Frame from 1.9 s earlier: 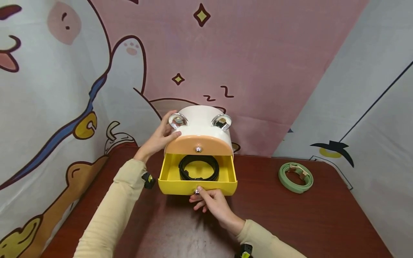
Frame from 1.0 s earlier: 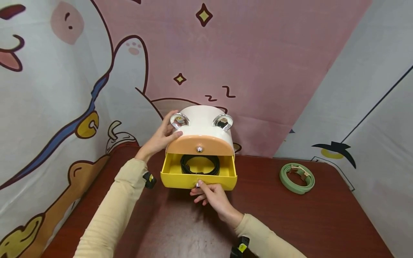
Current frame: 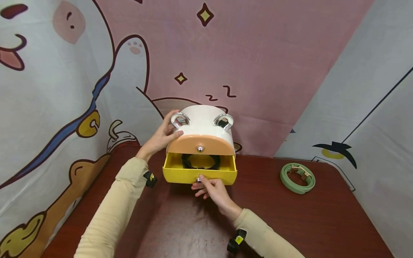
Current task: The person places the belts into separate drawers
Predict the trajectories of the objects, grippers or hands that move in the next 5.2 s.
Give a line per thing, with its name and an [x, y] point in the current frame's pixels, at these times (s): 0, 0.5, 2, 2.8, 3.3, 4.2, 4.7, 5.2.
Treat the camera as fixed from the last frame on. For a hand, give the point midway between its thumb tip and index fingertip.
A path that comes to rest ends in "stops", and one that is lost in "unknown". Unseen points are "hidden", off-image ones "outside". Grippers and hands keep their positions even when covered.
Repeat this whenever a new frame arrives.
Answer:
yellow drawer: [200, 172] [200, 168] [200, 162] stops
right hand: [200, 181] [201, 175] [201, 166] [201, 164] [201, 167] [202, 178] stops

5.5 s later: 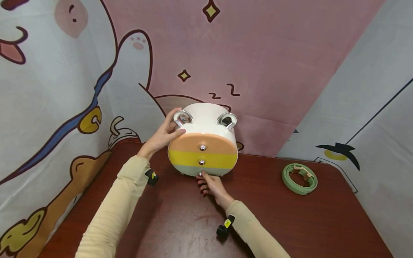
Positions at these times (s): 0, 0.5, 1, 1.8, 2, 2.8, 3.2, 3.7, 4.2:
pale green drawer: [202, 172] [202, 172] [202, 172] [203, 172] [202, 173] [203, 175] [203, 176] [202, 178] [202, 181]
right hand: [203, 175] [203, 175] [204, 176] [204, 176] [203, 175] [202, 181] [202, 183] [201, 189] [201, 195]

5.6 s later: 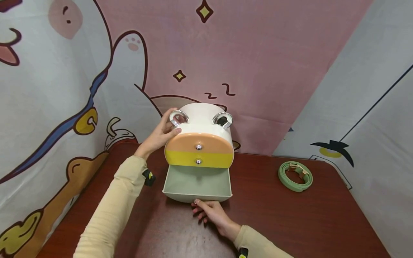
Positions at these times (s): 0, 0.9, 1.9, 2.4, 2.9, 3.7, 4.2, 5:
right hand: [197, 203] [196, 211] [196, 218] [200, 226] [212, 229] [229, 223] [240, 210] [261, 195]

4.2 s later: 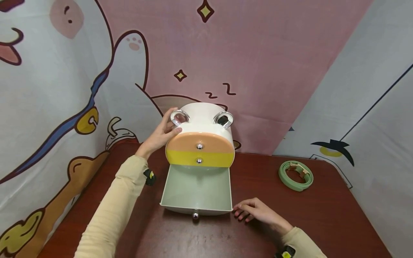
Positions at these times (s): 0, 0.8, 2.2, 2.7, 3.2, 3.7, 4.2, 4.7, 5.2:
coiled green belt: [296, 176] [296, 176] [296, 176] [296, 176] [296, 176] [296, 175] [296, 175] [291, 176] [283, 182]
right hand: [241, 209] [262, 194] [291, 186] [300, 180] [312, 175] [315, 174] [316, 174] [310, 173] [298, 174]

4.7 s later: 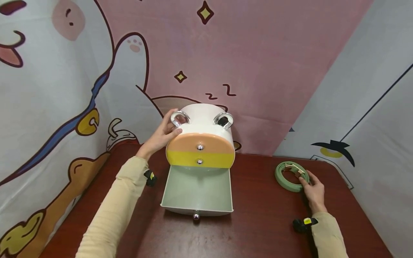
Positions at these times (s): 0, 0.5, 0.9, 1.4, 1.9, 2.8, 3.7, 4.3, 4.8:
coiled green belt: [292, 176] [283, 182] [282, 183] [279, 186] [275, 188] [263, 190] [255, 189] [250, 189] [243, 190]
right hand: [310, 174] [299, 174] [297, 175] [294, 175] [288, 177] [276, 179] [267, 175] [260, 175] [252, 175]

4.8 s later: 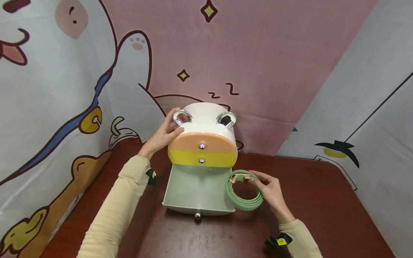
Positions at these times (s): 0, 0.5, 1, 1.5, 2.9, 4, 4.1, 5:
coiled green belt: [245, 190] [235, 188] [225, 189] [217, 190] [197, 188] stops
right hand: [254, 175] [244, 173] [235, 173] [228, 174] [208, 175] [210, 180] [209, 182] [204, 199]

